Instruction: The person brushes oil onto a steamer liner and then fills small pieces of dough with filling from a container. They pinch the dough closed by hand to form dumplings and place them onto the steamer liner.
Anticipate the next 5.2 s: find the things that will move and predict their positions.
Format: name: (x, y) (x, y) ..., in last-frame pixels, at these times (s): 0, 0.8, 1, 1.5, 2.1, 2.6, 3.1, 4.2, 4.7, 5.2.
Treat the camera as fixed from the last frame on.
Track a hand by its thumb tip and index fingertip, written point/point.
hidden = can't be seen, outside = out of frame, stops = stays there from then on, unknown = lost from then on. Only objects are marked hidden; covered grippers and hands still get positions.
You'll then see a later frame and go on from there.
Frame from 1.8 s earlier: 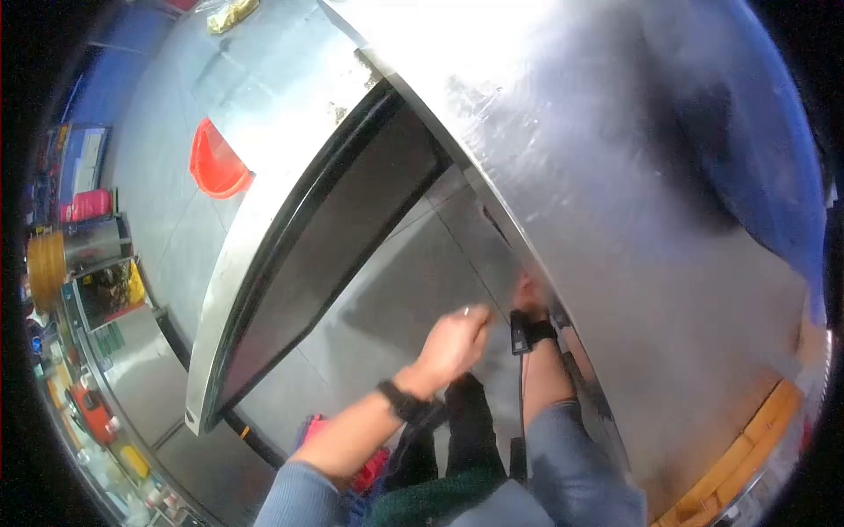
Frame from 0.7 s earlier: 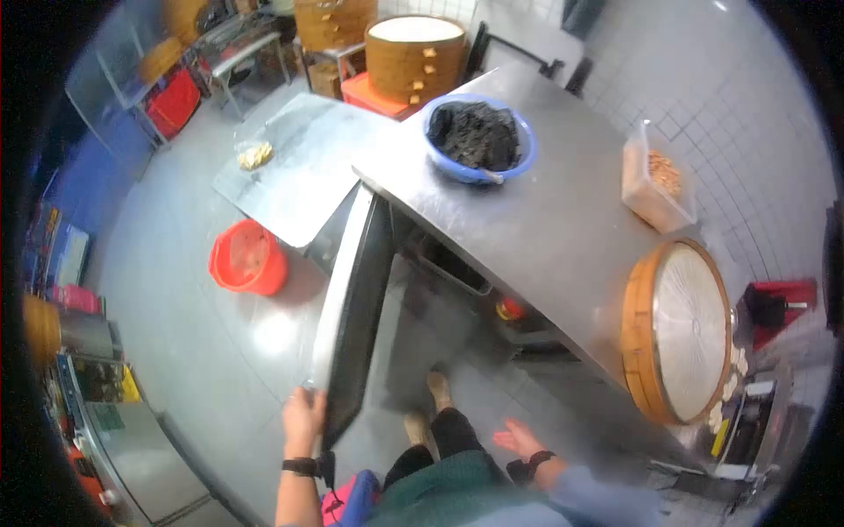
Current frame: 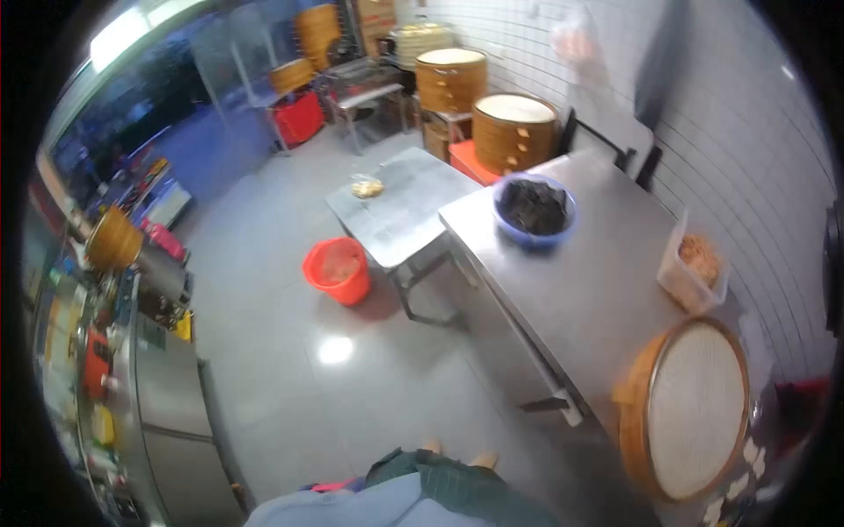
clear plastic container of filling: (694, 266) (694, 266) (694, 266) (694, 266) (694, 266) (697, 256) (704, 255) (717, 255) stops
bamboo steamer with woven liner: (688, 408) (688, 408) (688, 408) (688, 408) (688, 408) (699, 400) (739, 396) (764, 331) (763, 322) (738, 296)
right hand: (540, 469)/(536, 468) (545, 438)/(543, 438) (547, 459)/(546, 458) (553, 509)/(548, 510) (645, 514)/(632, 517) (679, 489)/(682, 497) (729, 492)/(727, 499) (781, 401)/(777, 406) (787, 385)/(784, 387) (779, 341)/(776, 342)

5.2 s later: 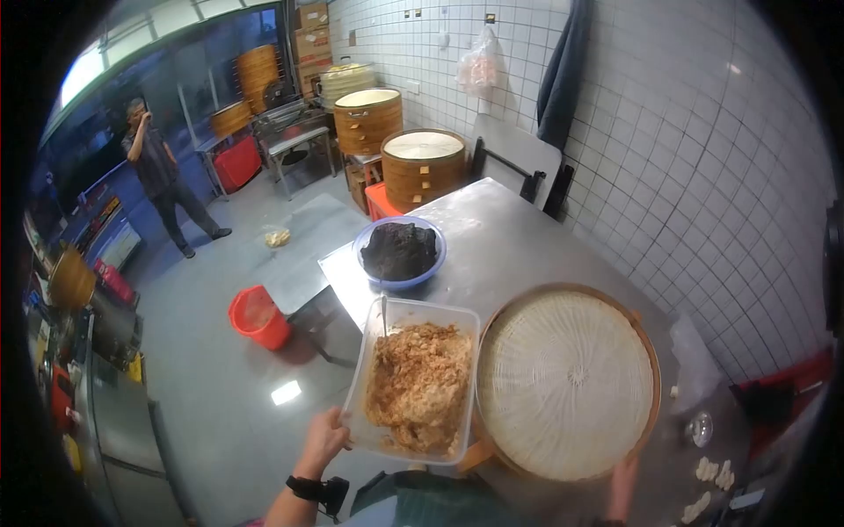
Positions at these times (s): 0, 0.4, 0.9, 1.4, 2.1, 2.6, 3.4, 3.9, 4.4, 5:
clear plastic container of filling: (415, 382) (413, 389) (410, 389) (413, 392) (431, 393) (458, 392) (470, 417) (485, 378) stops
bamboo steamer with woven liner: (567, 382) (544, 325) (526, 298) (400, 243) stops
large clear plastic sheet: (692, 362) (692, 362) (692, 362) (692, 362) (692, 362) (692, 362) (560, 251) (522, 263) (504, 254) (494, 259)
left hand: (343, 431)/(351, 418) (365, 452)/(365, 437) (361, 448)/(362, 432) (354, 434)/(355, 423) (337, 380)/(347, 375) (383, 306)/(399, 295) (476, 291)/(501, 277) (415, 313)/(426, 296) (417, 297)/(431, 283) (402, 325)/(413, 316)
right hand: (620, 456)/(628, 448) (623, 365)/(625, 358) (571, 357)/(580, 344) (460, 404)/(459, 384) (447, 423)/(460, 411) (440, 434)/(469, 423) (458, 442)/(486, 433) (489, 270)/(503, 265) (508, 288)/(515, 277) (500, 279)/(514, 267)

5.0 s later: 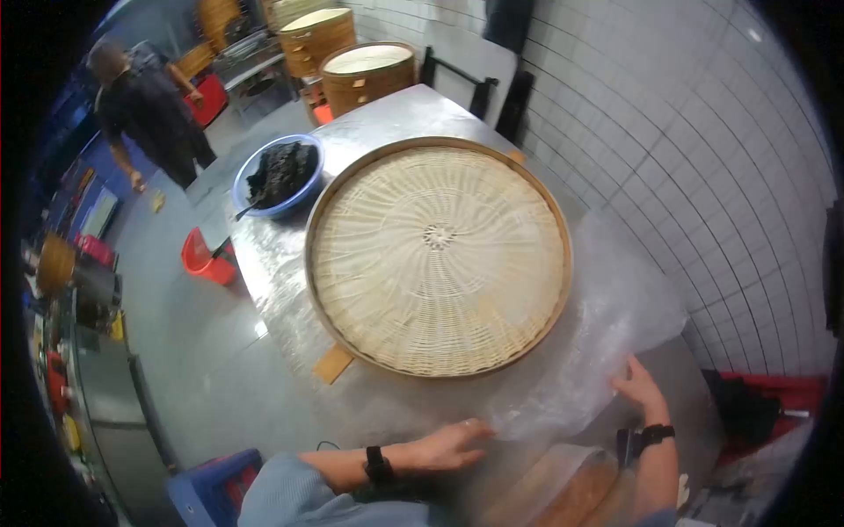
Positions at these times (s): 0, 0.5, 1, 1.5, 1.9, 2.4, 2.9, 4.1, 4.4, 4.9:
large clear plastic sheet: (600, 336) (565, 345) (555, 376) (562, 380) stops
small white dough piece: hidden hidden (603, 415) (666, 442) (570, 523) outside outside outside outside outside
left hand: (482, 454)/(492, 432) (438, 464)/(446, 445) (400, 487)/(407, 466) (238, 339)/(244, 323) (277, 367)/(279, 358) (446, 526)/(468, 507) outside outside outside outside
right hand: (612, 380)/(622, 354) (591, 398)/(601, 372) (607, 418)/(613, 407) (666, 464)/(679, 440) outside outside outside outside outside outside

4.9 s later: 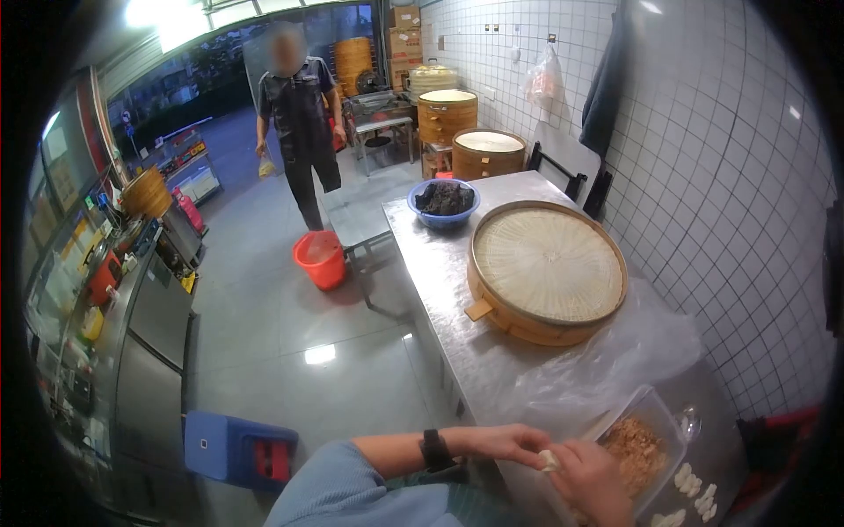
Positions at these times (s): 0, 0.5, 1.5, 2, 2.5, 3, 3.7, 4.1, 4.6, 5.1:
small white dough piece: (547, 460) (567, 465) outside hidden hidden hidden hidden hidden hidden hidden
left hand: (542, 464)/(553, 460) (529, 461)/(532, 459) (449, 448)/(448, 448) (451, 469)/(460, 471) (540, 503)/(538, 491) (548, 502)/(554, 495) outside outside outside outside
right hand: (556, 469)/(561, 447) (569, 480)/(575, 454) outside outside outside outside outside outside outside outside

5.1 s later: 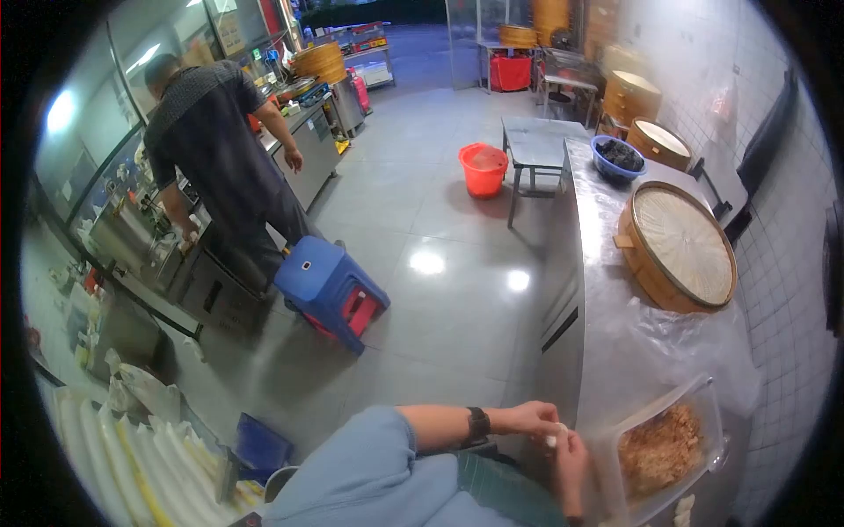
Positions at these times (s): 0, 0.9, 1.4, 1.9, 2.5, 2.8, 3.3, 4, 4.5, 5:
stainless steel fridge door: (559, 283) (559, 283) (559, 283) (559, 283) (559, 283) (559, 283) (559, 283) (543, 236) (522, 207) (522, 207)
small white dough piece: (555, 436) (387, 321) (327, 250) (299, 259) (306, 274) (371, 314) hidden hidden (522, 350) (512, 370)
small plastic bag of yellowish food: hidden (185, 230) (185, 230) (185, 226) (290, 236) (344, 299) (437, 267) (465, 227) (502, 289) (541, 281)
left hand: (563, 431)/(556, 430) (368, 336)/(373, 335) (206, 249)/(210, 249) (188, 227)/(188, 229) (276, 250)/(283, 260) (348, 305)/(360, 312) (437, 271)/(433, 272) (456, 234)/(445, 240) (503, 286)/(496, 293) (548, 289)/(544, 293)
right hand: (564, 432)/(557, 436) (381, 318)/(386, 323) (330, 247)/(336, 255) (298, 254)/(302, 264) (305, 271)/(310, 277) (369, 313)/(377, 307) (515, 274)/(528, 259) (508, 264)/(510, 263) (518, 352)/(517, 349) (508, 375)/(506, 378)

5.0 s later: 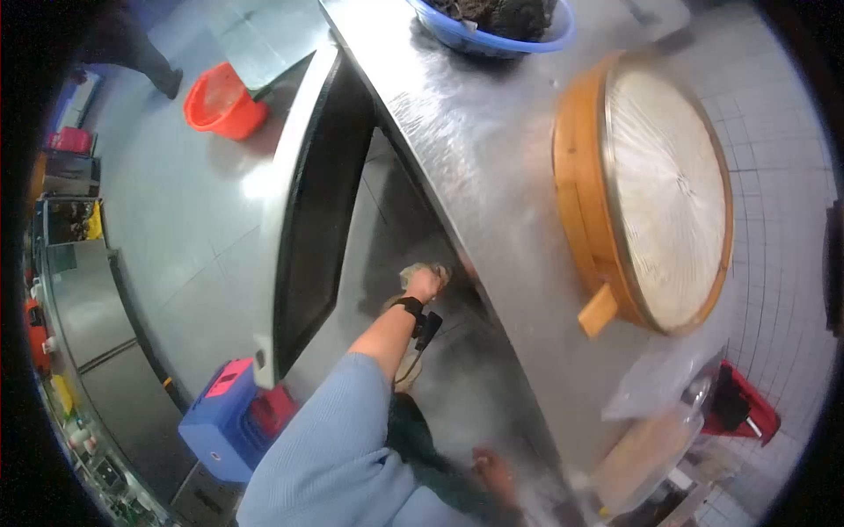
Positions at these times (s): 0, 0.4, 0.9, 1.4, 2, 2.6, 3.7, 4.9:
stainless steel fridge door: (314, 211) (314, 211) (314, 211) (346, 218) hidden hidden hidden hidden
small white dough piece: (480, 461) (475, 452) (476, 428) (494, 450) (610, 498) (640, 459) (618, 452) hidden
left hand: (440, 278)/(436, 280) (450, 275)/(448, 277) (313, 288)/(315, 267) (317, 346)/(301, 344) (610, 500)/(610, 485) (650, 455)/(638, 455) (629, 449)/(619, 444) (641, 516)/(652, 512)
right hand: (478, 460)/(475, 454) (474, 452)/(474, 447) (473, 430)/(469, 416) (490, 454)/(489, 440) (605, 502)/(623, 487) (649, 505)/(660, 497) (638, 511)/(638, 506) (636, 505)/(641, 499)

